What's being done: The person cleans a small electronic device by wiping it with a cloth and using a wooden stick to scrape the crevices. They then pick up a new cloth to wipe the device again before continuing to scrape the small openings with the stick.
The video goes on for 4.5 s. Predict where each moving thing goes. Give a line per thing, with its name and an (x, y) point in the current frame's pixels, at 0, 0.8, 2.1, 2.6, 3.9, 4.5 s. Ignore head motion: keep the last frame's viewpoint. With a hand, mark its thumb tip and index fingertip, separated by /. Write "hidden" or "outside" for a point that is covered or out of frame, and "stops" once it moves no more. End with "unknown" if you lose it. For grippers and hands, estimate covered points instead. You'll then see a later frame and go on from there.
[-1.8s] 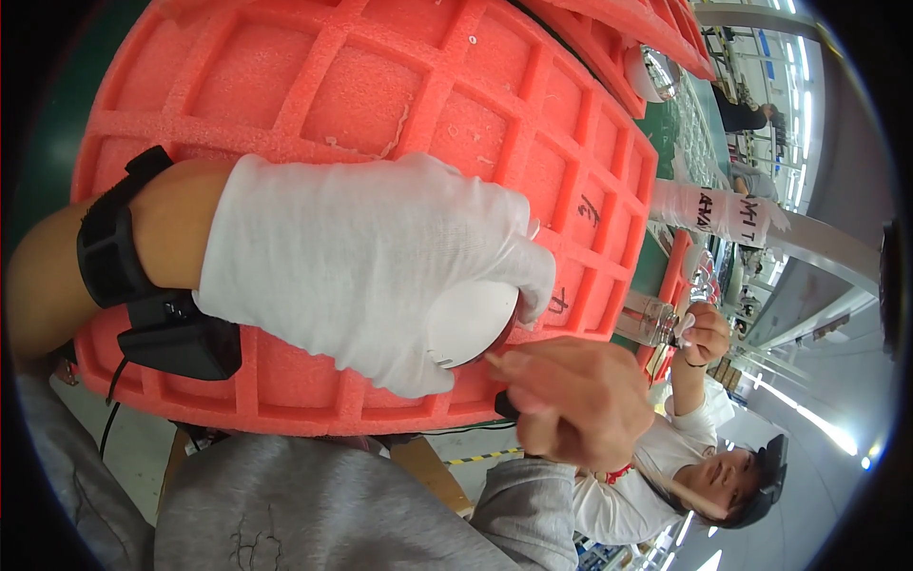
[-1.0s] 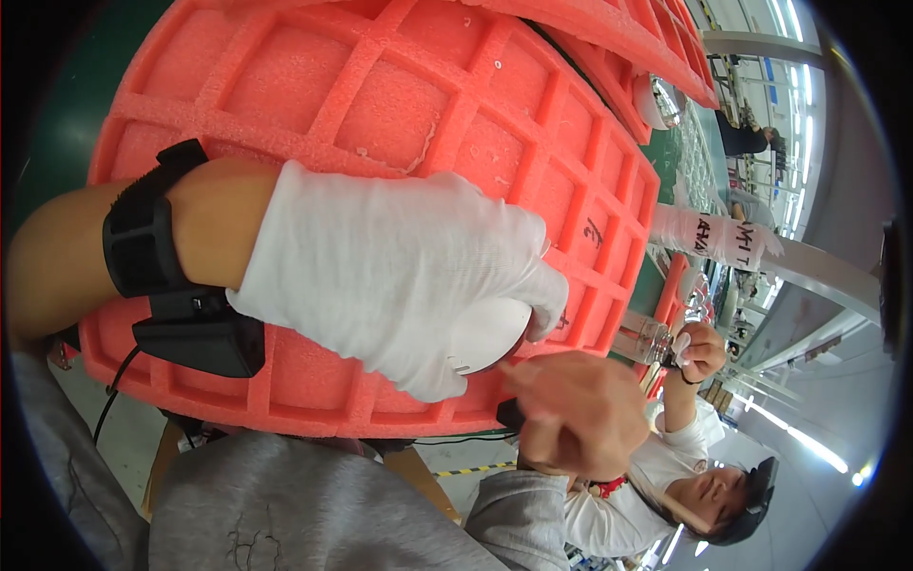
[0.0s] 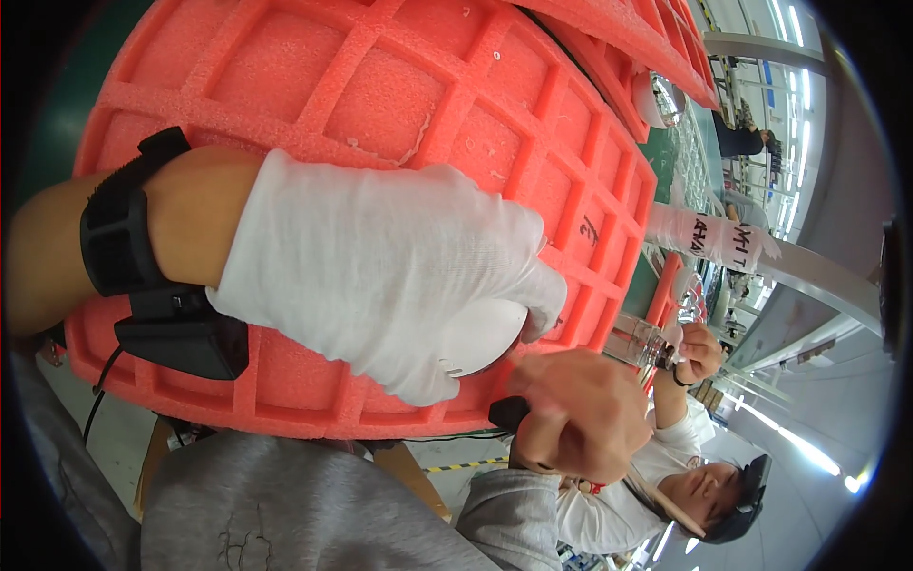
white and clear spherical device: (482, 337) (478, 335) (463, 331) (450, 320) (439, 319) (440, 305)
thin wooden stick: (606, 451) (594, 456) (575, 470) (565, 389) (517, 377) (626, 409)
small white cleaning cloth: hidden (537, 246) (546, 292) (541, 283) (499, 288) (647, 340)
left hand: (429, 351)/(500, 330) (430, 356)/(502, 330) (431, 364)/(490, 334) (422, 368)/(484, 331) (399, 371)/(505, 323) (402, 359)/(500, 313)
right hand: (527, 385)/(534, 373) (520, 383)/(532, 360) (543, 361)/(540, 356) (529, 342)/(529, 345) (508, 315)/(519, 297) (656, 362)/(661, 356)

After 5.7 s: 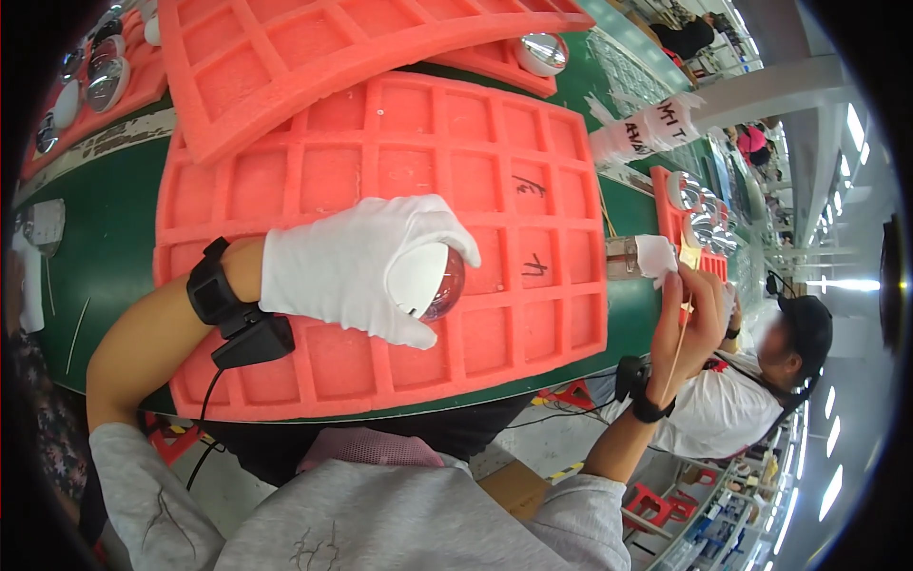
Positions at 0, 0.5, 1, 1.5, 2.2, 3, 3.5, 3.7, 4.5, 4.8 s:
thin wooden stick: (679, 343) (464, 404) (436, 420) (418, 427) (454, 420) (438, 443) (425, 401) (421, 432) (433, 423) (446, 446)
small white cleaning cloth: (655, 257) (441, 302) (434, 287) (425, 299) (459, 279) (441, 283) (413, 277) (405, 305) (440, 303) (430, 334)
left hand: (417, 332)/(459, 263) (425, 326)/(459, 264) (413, 324)/(454, 264) (409, 340)/(453, 274) (451, 322)/(456, 291) (447, 312)/(452, 289) (424, 322)/(450, 279) (422, 330)/(452, 270) (424, 321)/(455, 268) (436, 317)/(461, 262)
right hand: (666, 276)/(674, 266) (452, 335)/(447, 303) (427, 342)/(438, 280) (425, 386)/(432, 300) (446, 368)/(458, 296) (445, 356)/(457, 285) (441, 360)/(444, 271) (431, 386)/(427, 300) (438, 375)/(456, 296) (441, 389)/(432, 332)

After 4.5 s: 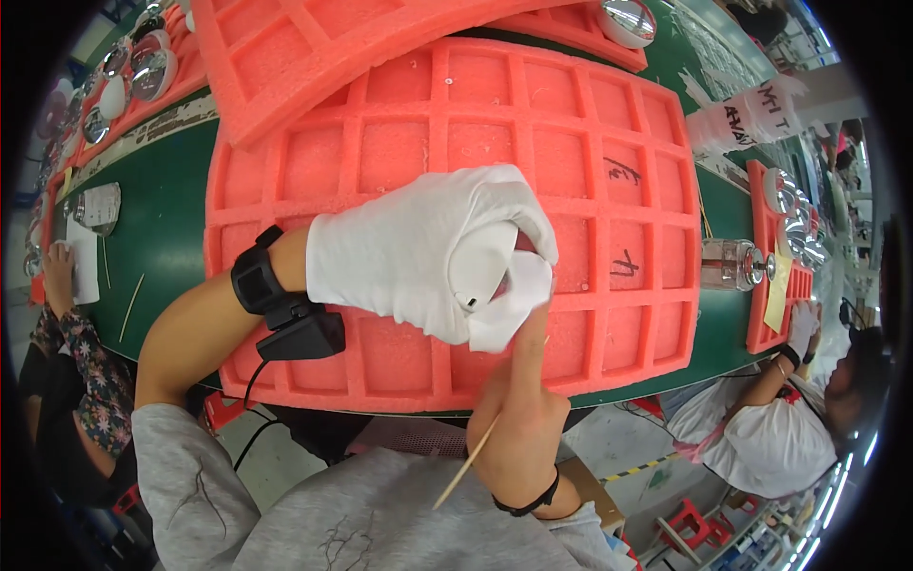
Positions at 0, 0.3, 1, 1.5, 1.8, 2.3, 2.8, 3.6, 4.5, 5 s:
white and clear spherical device: (489, 263) (500, 270) (487, 266) (489, 278) stops
thin wooden stick: (488, 433) (498, 457) (675, 227) (608, 162) (616, 169) (630, 183) (623, 175) stops
small white cleaning cloth: (514, 301) (500, 334) stops
left hand: (494, 321)/(534, 264) (507, 318)/(541, 258) (518, 335)/(535, 256) (512, 336)/(518, 287) (517, 331)/(515, 278) (513, 321)/(507, 281) (509, 329)/(512, 286) (508, 326)/(520, 269) (519, 321)/(523, 269) (502, 325)/(512, 267)
right hand: (504, 378)/(533, 295) (505, 393)/(503, 331) (666, 189)/(609, 186) (598, 156)/(555, 245) (593, 165)/(555, 248) (588, 189)/(553, 249) (584, 180)/(553, 246) (584, 187)/(550, 244) (580, 191)/(547, 250) (577, 190)/(543, 245)

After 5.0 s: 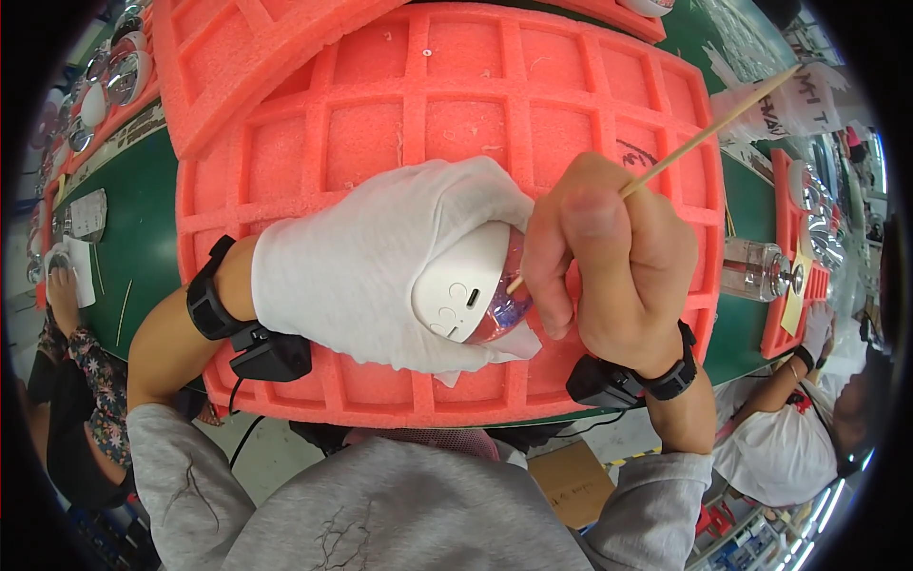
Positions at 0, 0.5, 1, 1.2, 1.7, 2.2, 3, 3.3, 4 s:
white and clear spherical device: (471, 285) (477, 284) (484, 285) (486, 288) (483, 291) (485, 293) (491, 297) (494, 297) (508, 294)
thin wooden stick: (649, 176) (652, 184) (663, 214) (662, 234) (657, 258) (655, 265) (655, 304) (656, 348) (671, 313)
left hand: (493, 337)/(505, 272) (502, 348)/(524, 263) (505, 346)/(520, 267) (500, 344)/(514, 265) (502, 348)/(525, 253) (497, 345)/(526, 248) (489, 348)/(515, 266) (477, 349)/(530, 257) (497, 351)/(527, 261)
right hand: (583, 193)/(538, 258) (586, 214)/(537, 263) (595, 239)/(543, 267) (604, 249)/(546, 274) (563, 269)/(533, 286) (550, 315)/(533, 308) (558, 342)/(524, 303) (504, 360)/(516, 317) (561, 339)/(534, 307)

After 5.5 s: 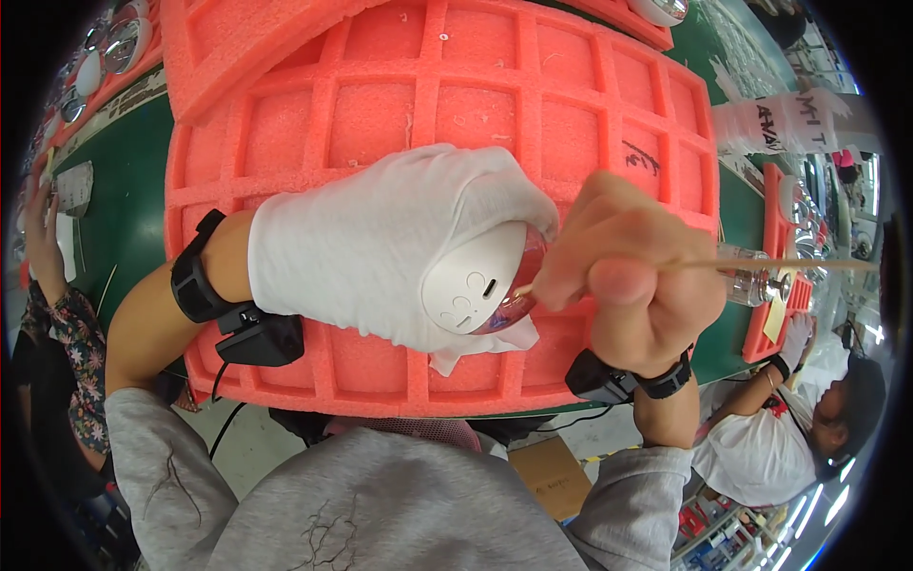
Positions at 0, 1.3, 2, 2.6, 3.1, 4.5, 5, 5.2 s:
white and clear spherical device: (484, 281) (482, 281) (502, 254) (481, 260) stops
thin wooden stick: (692, 264) (795, 351) (605, 342) (521, 390) stops
small white cleaning cloth: (485, 344) (485, 344) (485, 344) (485, 344) (485, 344) (485, 344) (480, 314) (456, 319)
left hand: (492, 331)/(524, 246) (501, 389)/(517, 282) (506, 306)/(542, 211) unknown
right hand: (579, 319)/(547, 293) (645, 274)/(581, 260) (607, 296)/(594, 260) (267, 469)/(268, 387) (359, 451)/(370, 407) (710, 406)/(673, 443) (495, 323)/(530, 286) (484, 336)/(506, 310)

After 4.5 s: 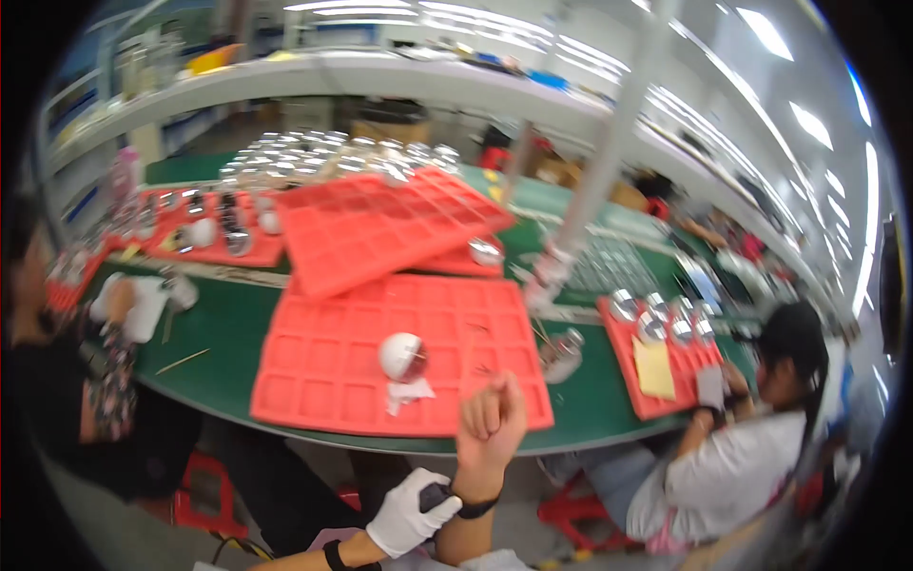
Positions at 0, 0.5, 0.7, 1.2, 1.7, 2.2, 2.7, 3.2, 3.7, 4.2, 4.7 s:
small white cleaning cloth: (409, 394) (417, 397) (406, 401) (457, 383) (427, 309) (425, 318) (433, 316) (436, 309) (506, 285) (594, 347) (594, 350)
left hand: (459, 500)/(445, 482) (423, 353)/(425, 341) (386, 279)/(406, 293) (421, 327)/(434, 330) (414, 308)/(424, 312) (417, 313)/(429, 313) (410, 318)/(422, 299) (407, 307)/(415, 294) (430, 340)/(437, 334) (410, 391)/(434, 359) (412, 397)/(436, 363)
right hand: (516, 378)/(494, 387) (426, 408)/(437, 383) (422, 415)/(429, 395) (471, 381)/(467, 374) (455, 305)/(451, 307) (450, 306)/(436, 314) (443, 312)/(432, 315) (452, 312)/(440, 313) (517, 283)/(506, 288) (602, 363)/(600, 351) (602, 369)/(599, 355)

